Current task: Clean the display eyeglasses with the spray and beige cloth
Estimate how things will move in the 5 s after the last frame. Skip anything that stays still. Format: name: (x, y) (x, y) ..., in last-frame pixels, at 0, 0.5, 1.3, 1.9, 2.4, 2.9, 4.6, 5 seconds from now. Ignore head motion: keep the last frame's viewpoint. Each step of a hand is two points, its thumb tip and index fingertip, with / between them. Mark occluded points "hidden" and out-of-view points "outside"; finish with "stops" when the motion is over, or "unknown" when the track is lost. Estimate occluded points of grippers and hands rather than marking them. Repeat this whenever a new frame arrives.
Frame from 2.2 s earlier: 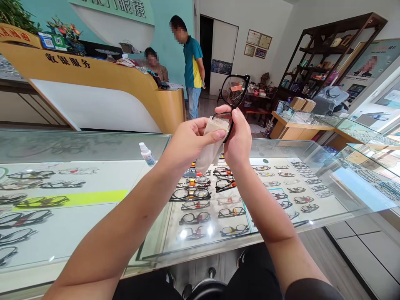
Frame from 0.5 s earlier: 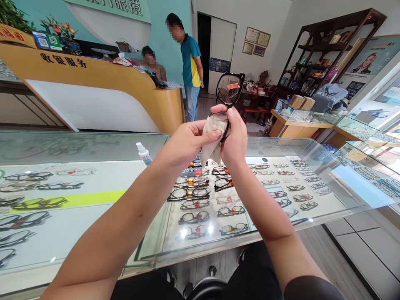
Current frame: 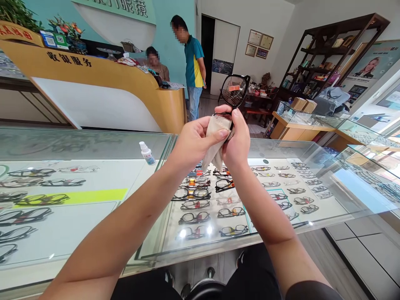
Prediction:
black thick-framed eyeglasses: (230, 108) (228, 110) (228, 110) (229, 108) (231, 107) (224, 111) (227, 149) (225, 240)
beige cleaning cloth: (216, 140) (213, 143) (212, 141) (209, 145) (210, 139) (213, 146) (216, 171) (211, 252)
left hand: (235, 132)/(229, 127) (229, 120)/(226, 125) (234, 133)/(225, 128) (222, 116)/(220, 128) (230, 137)/(224, 129) (229, 123)/(221, 120) (229, 155)/(234, 163) (233, 252)/(221, 232)
right hand: (234, 108)/(217, 113) (227, 113)/(208, 120) (230, 110)/(211, 112) (228, 113)/(209, 111) (233, 108)/(214, 111) (225, 112)/(208, 121) (233, 141)/(214, 142) (225, 244)/(203, 251)

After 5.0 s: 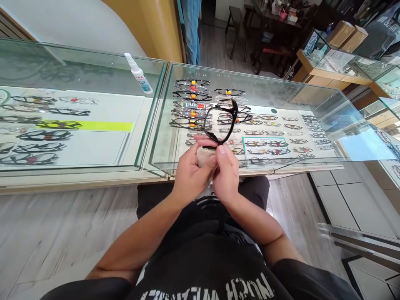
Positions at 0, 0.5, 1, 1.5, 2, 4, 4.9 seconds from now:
black thick-framed eyeglasses: (217, 142) (220, 158) (221, 155) (213, 157) (240, 142) hidden outside
beige cleaning cloth: (205, 157) (204, 187) (205, 179) (199, 185) (103, 126) outside outside
left hand: (224, 156)/(216, 146) (223, 181)/(221, 162) (215, 173)/(221, 164) (198, 158)/(207, 166) (99, 103)/(110, 108) unknown
right hand: (217, 144)/(197, 150) (222, 158)/(204, 160) (222, 156)/(202, 156) (209, 162)/(194, 178) (245, 137)/(226, 152) unknown

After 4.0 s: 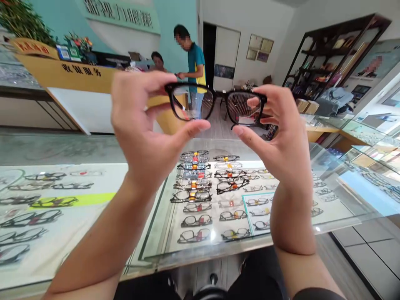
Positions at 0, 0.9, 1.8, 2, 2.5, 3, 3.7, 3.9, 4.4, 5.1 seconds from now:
black thick-framed eyeglasses: (217, 100) (209, 110) (212, 110) (212, 110) (211, 105) (209, 103) (201, 106) stops
left hand: (213, 129)/(172, 80) (203, 133)/(178, 89) (200, 128)/(176, 95) (201, 129)/(176, 92) (204, 142)/(167, 82) (198, 133)/(164, 83) (201, 132)/(157, 90) (199, 128)/(161, 94) (201, 130)/(161, 89) (202, 133)/(164, 90)
right hand: (237, 128)/(250, 94) (225, 132)/(239, 105) (225, 129)/(236, 110) (225, 129)/(236, 111) (223, 126)/(238, 99) (223, 123)/(240, 91) (217, 126)/(231, 91) (217, 126)/(230, 92) (215, 126)/(229, 97) (213, 127)/(229, 98)

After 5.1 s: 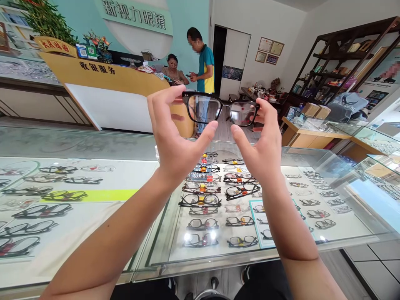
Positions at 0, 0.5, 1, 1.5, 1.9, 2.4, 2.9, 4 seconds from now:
black thick-framed eyeglasses: (224, 108) (223, 108) (220, 110) (225, 113) (222, 112) (223, 110) (226, 113) (235, 136)
left hand: (221, 137)/(186, 89) (218, 137)/(189, 95) (217, 139)/(175, 91) (218, 138)/(182, 88) (219, 142)/(180, 89) (217, 143)/(181, 89) (218, 140)/(189, 90) (231, 144)/(223, 106)
right hand: (233, 130)/(253, 99) (234, 128)/(255, 94) (257, 122)/(260, 95) (266, 111)/(253, 109) (267, 116)/(257, 105) (267, 116)/(256, 108) (268, 121)/(256, 97) (237, 138)/(235, 143)

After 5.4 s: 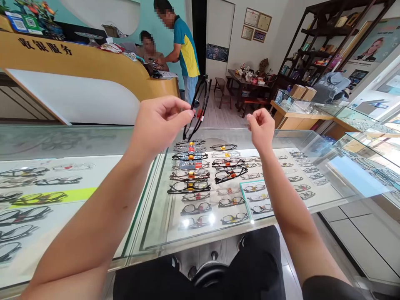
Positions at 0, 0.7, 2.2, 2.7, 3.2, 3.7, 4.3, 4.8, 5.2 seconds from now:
black thick-framed eyeglasses: (198, 108) (224, 136) (222, 142) stops
dark round-framed eyeglasses: (189, 187) (189, 187) (189, 187) (193, 189) (198, 160) (200, 164) (200, 162) (194, 156) (196, 158)
left hand: (192, 115)/(191, 116) (223, 137)/(220, 136) (192, 187)/(192, 185) (197, 190)/(191, 190) (199, 164)/(194, 165) (203, 170)/(196, 168) (204, 171)/(197, 166) (197, 165)/(191, 161) (197, 164)/(193, 160)
right hand: (249, 115)/(254, 123) (254, 141)/(254, 146) (259, 146)/(259, 145) (263, 145)/(262, 145) (217, 153)/(223, 154) (199, 177)/(205, 177) (201, 173)/(207, 175) (214, 158)/(216, 160) (229, 147)/(228, 139)

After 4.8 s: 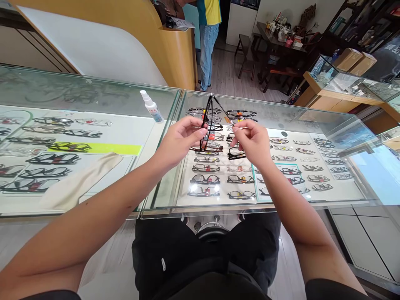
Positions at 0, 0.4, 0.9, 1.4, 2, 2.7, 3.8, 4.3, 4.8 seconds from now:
dark round-framed eyeglasses: (208, 123) (210, 126) (213, 130) (209, 126) (188, 105) (214, 131) (239, 127) (235, 133) (219, 149)
small white spray bottle: (151, 107) (151, 107) (151, 107) (151, 107) (151, 107) (151, 107) hidden (174, 134) (191, 140)
left hand: (211, 133)/(204, 129) (211, 132)/(206, 128) (217, 137)/(213, 135) (214, 136)/(207, 132) (195, 115)/(188, 115) (221, 145)/(211, 137) unknown
right hand: (232, 128)/(233, 132) (251, 118)/(253, 107) (224, 142)/(214, 132) (226, 138)/(223, 133) (221, 141)/(229, 140) (210, 154)/(209, 137) (232, 134)/(233, 137) (233, 137)/(230, 146) (217, 154)/(222, 163)

